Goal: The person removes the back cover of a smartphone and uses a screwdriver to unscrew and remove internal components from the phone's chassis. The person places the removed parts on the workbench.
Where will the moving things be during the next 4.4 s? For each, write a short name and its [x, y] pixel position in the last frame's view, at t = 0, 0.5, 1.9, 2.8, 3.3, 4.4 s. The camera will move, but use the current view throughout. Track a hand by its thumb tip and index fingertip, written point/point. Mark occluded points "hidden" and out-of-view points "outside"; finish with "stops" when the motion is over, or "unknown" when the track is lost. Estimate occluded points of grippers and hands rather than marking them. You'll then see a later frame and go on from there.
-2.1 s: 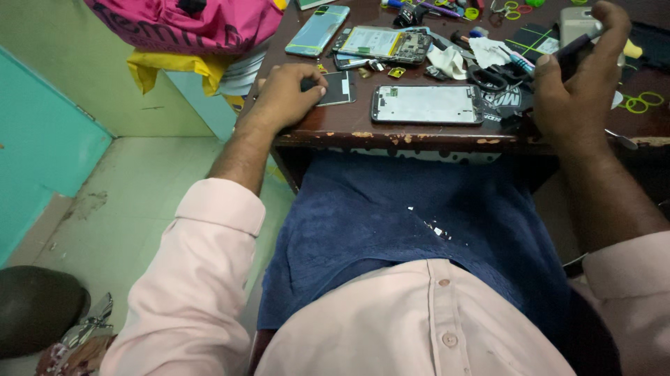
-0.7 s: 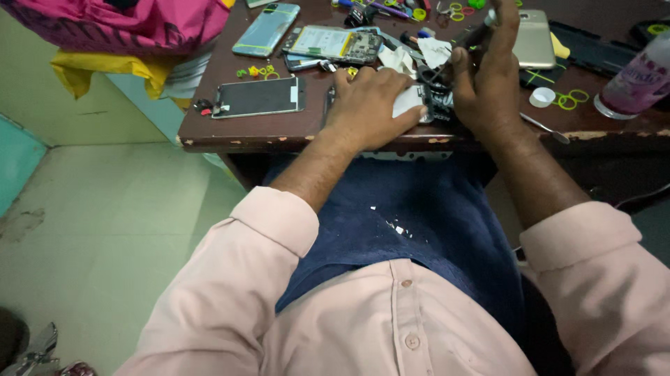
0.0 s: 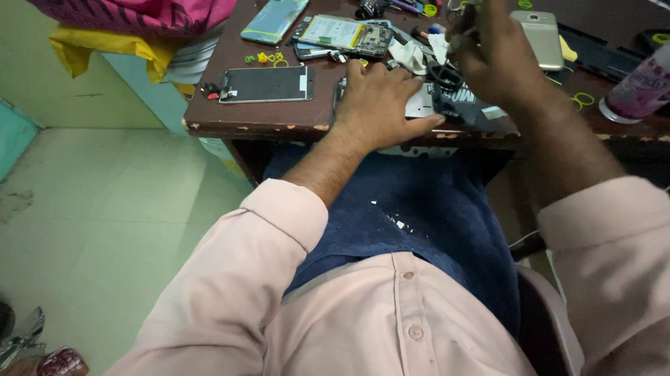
purple-handled precision screwdriver: [466, 23] hidden hidden [521, 72] [519, 91] [500, 81]
left hand: [439, 123]/[417, 81] [435, 117]/[411, 78] [436, 116]/[408, 78] [437, 126]/[418, 63] [437, 127]/[423, 58] [438, 125]/[423, 58]

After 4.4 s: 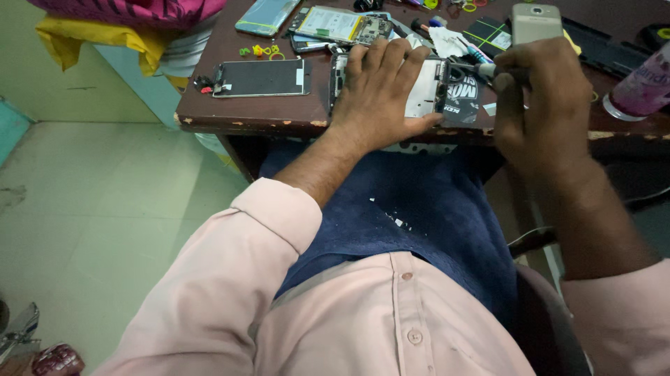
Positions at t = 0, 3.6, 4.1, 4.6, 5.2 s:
purple-handled precision screwdriver: [502, 72] hidden [457, 26] [450, 29] [465, 26]
smartphone chassis with white inner plate: [388, 86] [376, 99] [375, 98] [375, 99] [382, 103]
left hand: [437, 118]/[423, 48] [430, 133]/[399, 85] [430, 135]/[396, 86] [431, 135]/[398, 85] [419, 88]/[411, 78]

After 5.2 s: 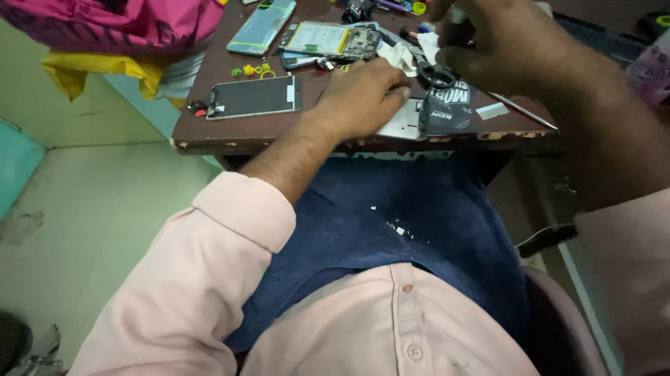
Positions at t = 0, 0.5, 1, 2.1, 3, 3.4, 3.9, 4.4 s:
purple-handled precision screwdriver: [450, 34] [464, 39] [484, 33] [497, 50] [497, 55] [499, 49] [499, 49] [506, 45]
left hand: [411, 96]/[404, 86] [409, 97]/[410, 96] [420, 102]/[413, 89] [432, 102]/[420, 91] [424, 104]/[416, 92] [413, 103]/[427, 75] [416, 103]/[418, 87] [415, 104]/[413, 94]
right hand: [437, 58]/[435, 13] [447, 64]/outside [469, 55]/[500, 3] [481, 59]/[521, 17] [483, 65]/[526, 20] [481, 60]/[517, 27] [482, 61]/[513, 33] [484, 55]/[530, 25]

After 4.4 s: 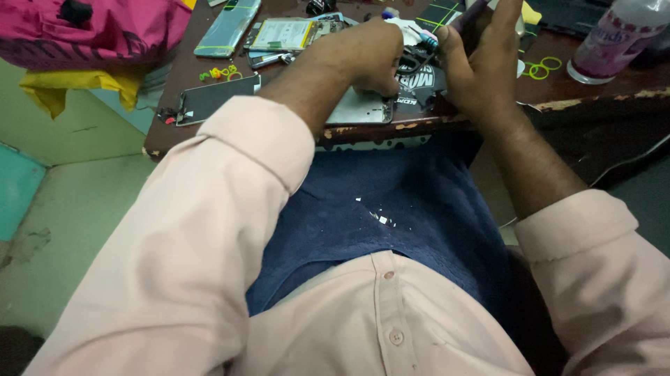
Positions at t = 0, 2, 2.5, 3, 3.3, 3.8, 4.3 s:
purple-handled precision screwdriver: [467, 18] hidden hidden hidden [416, 30] [464, 34] [463, 37]
left hand: [386, 89]/[382, 79] [378, 78]/[383, 62] [378, 79]/[383, 64] [378, 81]/[383, 64] [381, 81]/[385, 67] [393, 80]/[388, 76] [391, 76]/[384, 77]

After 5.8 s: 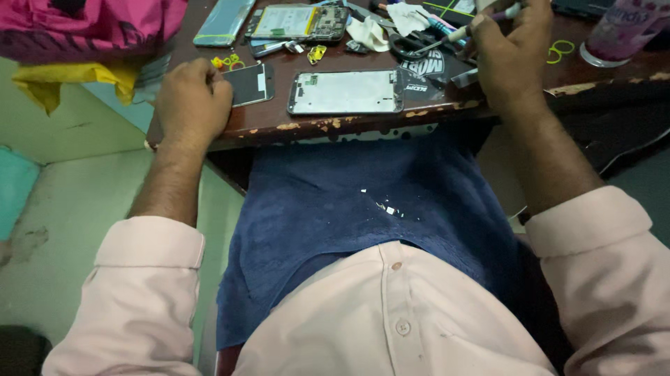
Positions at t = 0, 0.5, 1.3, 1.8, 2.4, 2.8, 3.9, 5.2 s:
purple-handled precision screwdriver: [477, 25] [474, 26] [466, 14] [433, 19] [425, 24] [407, 18] [399, 21] [398, 22]
left hand: [217, 80]/[213, 78] [207, 78]/[202, 66] [251, 79]/[246, 69] [409, 115]/[390, 78] [403, 119]/[378, 86] [400, 119]/[376, 87] [397, 119]/[373, 91] [397, 121]/[371, 93]
right hand: [480, 20]/[494, 2] [480, 23]/outside outside outside [428, 4]/outside [393, 48]/outside [388, 42]/[404, 3] [390, 40]/[402, 23]

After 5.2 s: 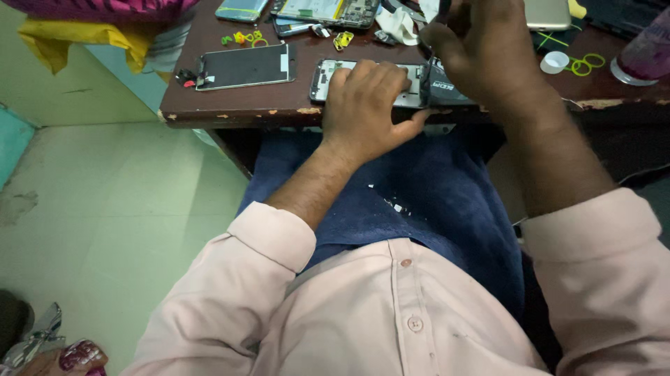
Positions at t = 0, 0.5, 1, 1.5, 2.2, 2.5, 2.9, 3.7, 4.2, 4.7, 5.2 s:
purple-handled precision screwdriver: [443, 15] [441, 9] [443, 7] [439, 6] [448, 5] [455, 2] [460, 3] [513, 10] [508, 14] [509, 14] [490, 11]
left hand: [425, 117]/[403, 86] [424, 117]/[401, 85] [425, 106]/[403, 86] [410, 77]/[410, 62] [435, 86]/[418, 57] [438, 85]/[427, 55] [434, 82]/[421, 53] [437, 79]/[422, 62] [433, 76]/[422, 60] [432, 77]/[420, 69] [430, 67]/[421, 68]
right hand: [432, 32]/[447, 17] [428, 35]/outside [429, 29]/outside [430, 29]/outside [452, 17]/outside [445, 24]/outside [453, 29]/outside [496, 38]/outside [489, 31]/outside [485, 36]/outside [472, 33]/outside

